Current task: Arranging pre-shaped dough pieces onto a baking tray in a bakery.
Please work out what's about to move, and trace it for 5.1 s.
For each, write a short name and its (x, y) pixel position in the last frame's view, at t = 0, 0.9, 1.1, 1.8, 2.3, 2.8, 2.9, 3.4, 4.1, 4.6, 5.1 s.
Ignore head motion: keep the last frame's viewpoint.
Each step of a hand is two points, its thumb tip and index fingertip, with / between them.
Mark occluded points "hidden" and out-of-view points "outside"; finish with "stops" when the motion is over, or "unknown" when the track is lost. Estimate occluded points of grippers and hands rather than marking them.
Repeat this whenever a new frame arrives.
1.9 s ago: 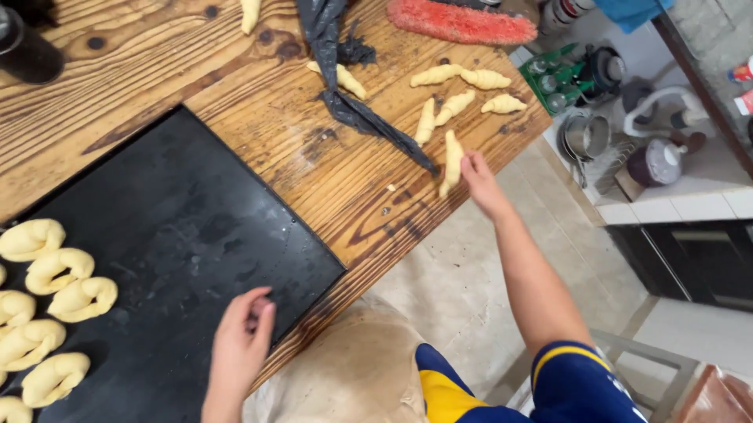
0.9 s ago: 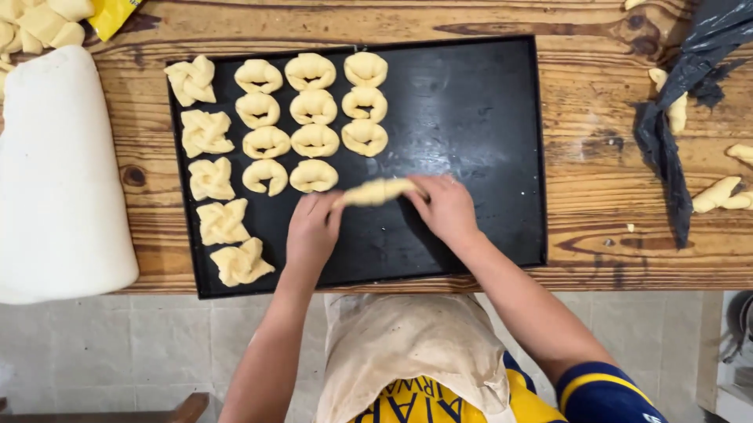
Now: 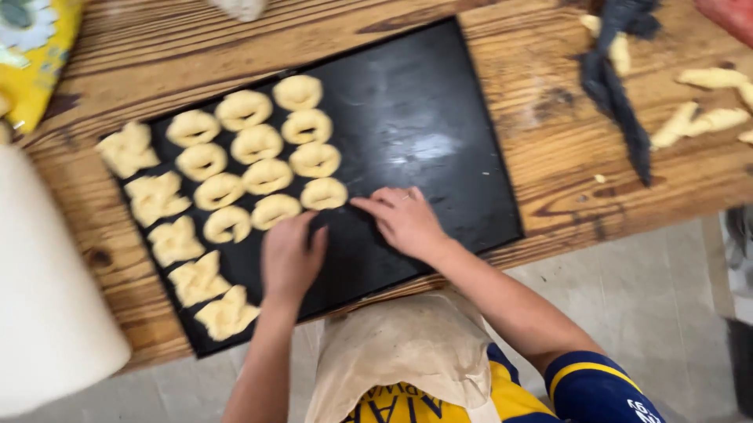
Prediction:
rolled croissant dough: (674, 123) (681, 107) (568, 151) (271, 273) (240, 260) (236, 249) (237, 251) stops
rolled croissant dough: (718, 120) (718, 120) (718, 120) (718, 120) (718, 120) (718, 120) (718, 120) (718, 120) (718, 120) (693, 137) (579, 165)
left hand: (320, 230)/(313, 216) (371, 260)/(361, 234) (427, 244)/(422, 215) (235, 293)/(229, 287) (235, 291)/(240, 278) (229, 272)/(228, 274) (237, 278)/(230, 275) (209, 233)/(207, 238) (232, 292)/(234, 282) (337, 150)/(351, 122) (526, 217)/(531, 196)
right hand: (384, 207)/(364, 198) (691, 121)/(706, 109) (582, 170)/(596, 147) (298, 270)/(293, 257) (259, 285)/(248, 281) (242, 269)/(246, 270) (243, 277)/(244, 273) (211, 234)/(223, 236) (409, 224)/(399, 212) (699, 171)/(714, 130) (609, 171)/(616, 158)

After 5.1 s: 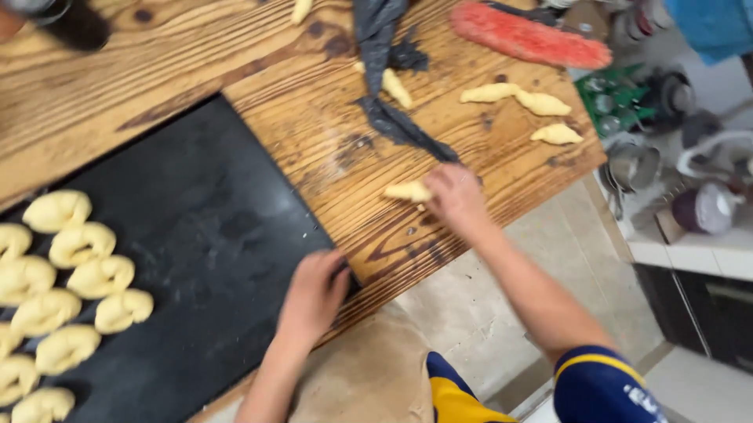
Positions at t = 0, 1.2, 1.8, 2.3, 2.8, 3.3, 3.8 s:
rolled croissant dough: (408, 192) (68, 387) (82, 377) (95, 373) stops
rolled croissant dough: (557, 135) (557, 135) (557, 135) (557, 135) (549, 132) (403, 219) (403, 232)
left hand: (344, 274)/(341, 252) (87, 412)/(70, 412) (93, 404)/(85, 400) (79, 422)/(55, 421) (239, 340)/(233, 329) (389, 244)/(383, 207) (368, 246)/(368, 236)
right hand: (425, 197)/(425, 183) (112, 388)/(103, 380) (97, 398)/(101, 396) (334, 252)/(334, 243) (544, 143)/(556, 119) (407, 244)/(409, 208) (431, 232)/(430, 224)

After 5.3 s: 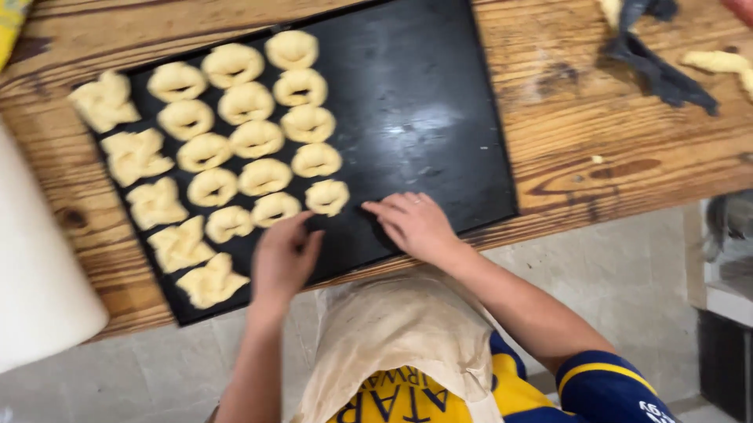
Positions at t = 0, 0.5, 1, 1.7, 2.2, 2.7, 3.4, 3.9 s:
rolled croissant dough: (747, 80) (748, 85) (736, 94) (401, 247) (279, 289) (249, 253) (258, 249) (260, 250)
pinwheel dough pastry: (212, 282) (212, 282) (212, 282) (212, 282) (212, 282) (203, 270) (193, 275) (183, 281)
right hand: (384, 217)/(370, 204) (749, 116)/outside (744, 109)/(752, 92) (439, 249)/(425, 238) (303, 271)/(301, 263) (253, 279)/(258, 257) (205, 293)/(213, 286) (291, 257)/(290, 247)

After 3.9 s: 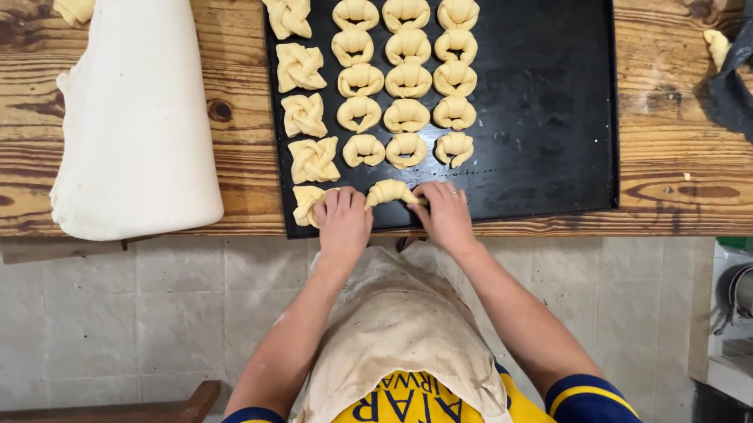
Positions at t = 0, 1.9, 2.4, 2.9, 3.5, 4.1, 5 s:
rolled croissant dough: (391, 192) hidden hidden hidden hidden hidden (358, 183)
rolled croissant dough: outside outside outside outside (708, 180) (585, 185) (418, 192)
right hand: (412, 206)/(415, 196) (715, 151)/(739, 137) outside outside (752, 191)/outside (658, 183)/(652, 175) (441, 198)/(442, 193)

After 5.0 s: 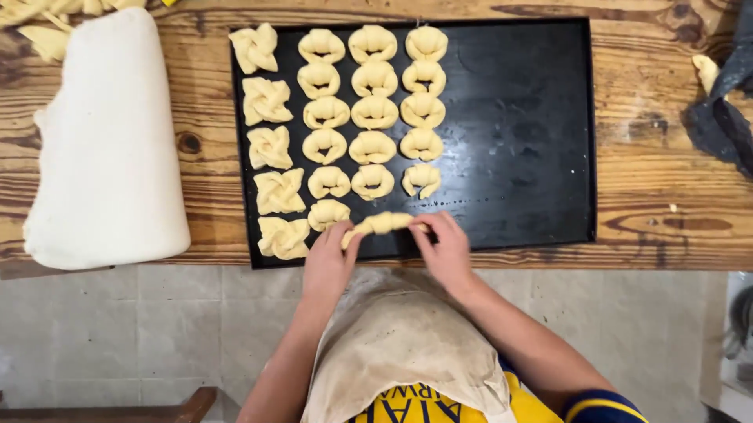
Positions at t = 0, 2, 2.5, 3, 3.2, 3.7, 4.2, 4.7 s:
rolled croissant dough: (384, 223) (365, 212) stops
rolled croissant dough: outside outside outside (665, 92) (581, 174) (503, 222) (432, 199) (423, 213)
left hand: (361, 238)/(353, 229) (372, 204)/(365, 191) unknown
right hand: (409, 229)/(409, 224) (658, 129)/(674, 114) outside (681, 88)/(640, 89) (630, 178)/(607, 165) (525, 226)/(516, 210) (448, 207)/(449, 197) (438, 233)/(436, 234)

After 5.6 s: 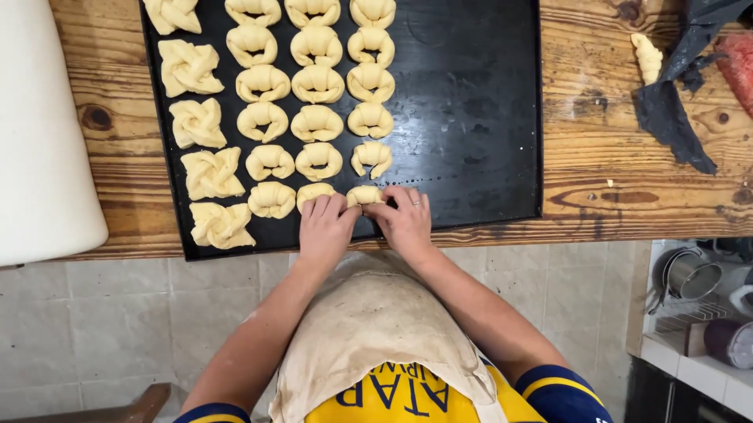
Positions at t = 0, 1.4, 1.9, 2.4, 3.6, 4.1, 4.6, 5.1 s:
rolled croissant dough: (647, 56) (647, 56) (639, 44) (586, 120) (480, 238) (418, 221) (431, 88) (418, 11)
left hand: (358, 207)/(355, 212) (291, 166)/(274, 138) unknown
right hand: (371, 210)/(371, 213) (537, 166)/(545, 147) (632, 70)/(649, 45) (596, 131)/(606, 108) (512, 235)/(506, 223) (449, 225)/(443, 211) (467, 85)/(470, 66) (437, 27)/(436, 19)

